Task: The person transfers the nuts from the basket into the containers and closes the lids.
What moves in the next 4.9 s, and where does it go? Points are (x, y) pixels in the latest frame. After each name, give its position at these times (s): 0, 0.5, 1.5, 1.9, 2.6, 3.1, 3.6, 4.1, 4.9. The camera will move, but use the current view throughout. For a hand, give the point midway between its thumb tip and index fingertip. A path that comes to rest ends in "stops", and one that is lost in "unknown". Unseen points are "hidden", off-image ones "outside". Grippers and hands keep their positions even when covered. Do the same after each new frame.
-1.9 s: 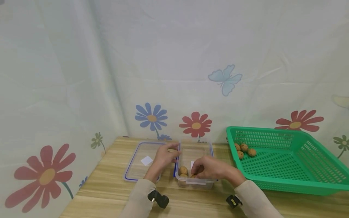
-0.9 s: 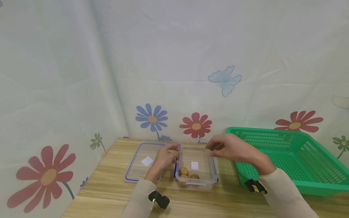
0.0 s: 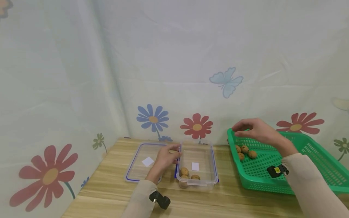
brown walnut: (252, 154) (252, 154) (252, 154) (252, 154) (252, 154) (252, 154) (252, 154) (249, 143) (241, 132)
right hand: (229, 132) (236, 131) (244, 142) (247, 147) (246, 152) (247, 152) (247, 152) (243, 142) (235, 132)

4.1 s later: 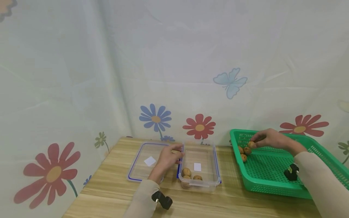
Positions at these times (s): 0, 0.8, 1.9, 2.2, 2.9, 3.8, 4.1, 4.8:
brown walnut: (252, 145) (244, 133) (225, 140) (216, 144) (201, 155) (197, 169) (197, 170) (196, 173)
right hand: (246, 143) (238, 133) (221, 139) (213, 144) (198, 154) (192, 167) (192, 168) (191, 170)

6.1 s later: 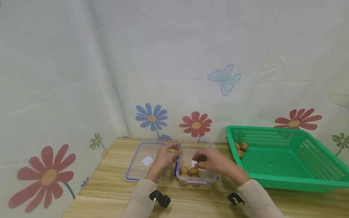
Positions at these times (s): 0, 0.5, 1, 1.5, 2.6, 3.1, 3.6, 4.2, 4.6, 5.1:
brown walnut: (244, 147) (244, 147) (244, 147) (244, 147) (244, 147) (244, 147) (244, 147) (244, 148) (244, 140) (241, 135)
right hand: (190, 162) (202, 144) (219, 129) (228, 130) (236, 140) (238, 143) (239, 145) (240, 144) (238, 138) (236, 133)

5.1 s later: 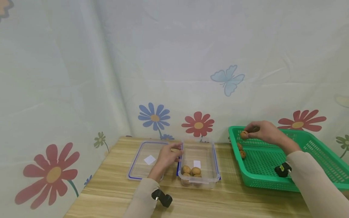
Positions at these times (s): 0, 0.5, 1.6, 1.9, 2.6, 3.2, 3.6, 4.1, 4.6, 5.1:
brown walnut: (244, 135) (241, 132) (216, 149) (210, 157) (206, 167) (206, 170) (206, 171) (206, 173) (208, 175) (208, 176)
right hand: (239, 134) (236, 130) (212, 148) (207, 154) (201, 165) (201, 168) stops

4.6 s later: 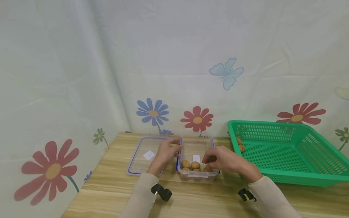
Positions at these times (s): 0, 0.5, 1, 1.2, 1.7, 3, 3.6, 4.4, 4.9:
right hand: (200, 164) (200, 164) (201, 157) (203, 153) (216, 138) (233, 126) (233, 127) (234, 129) (234, 133)

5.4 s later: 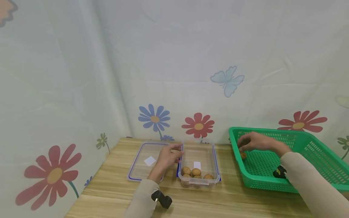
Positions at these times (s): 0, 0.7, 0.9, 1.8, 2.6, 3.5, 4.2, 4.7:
brown walnut: (243, 156) (243, 156) (243, 156) (242, 155) (243, 156) (243, 149) (240, 137) (232, 139)
right hand: (233, 148) (234, 152) (234, 153) (234, 151) (236, 156) (237, 148) (234, 137) (227, 139)

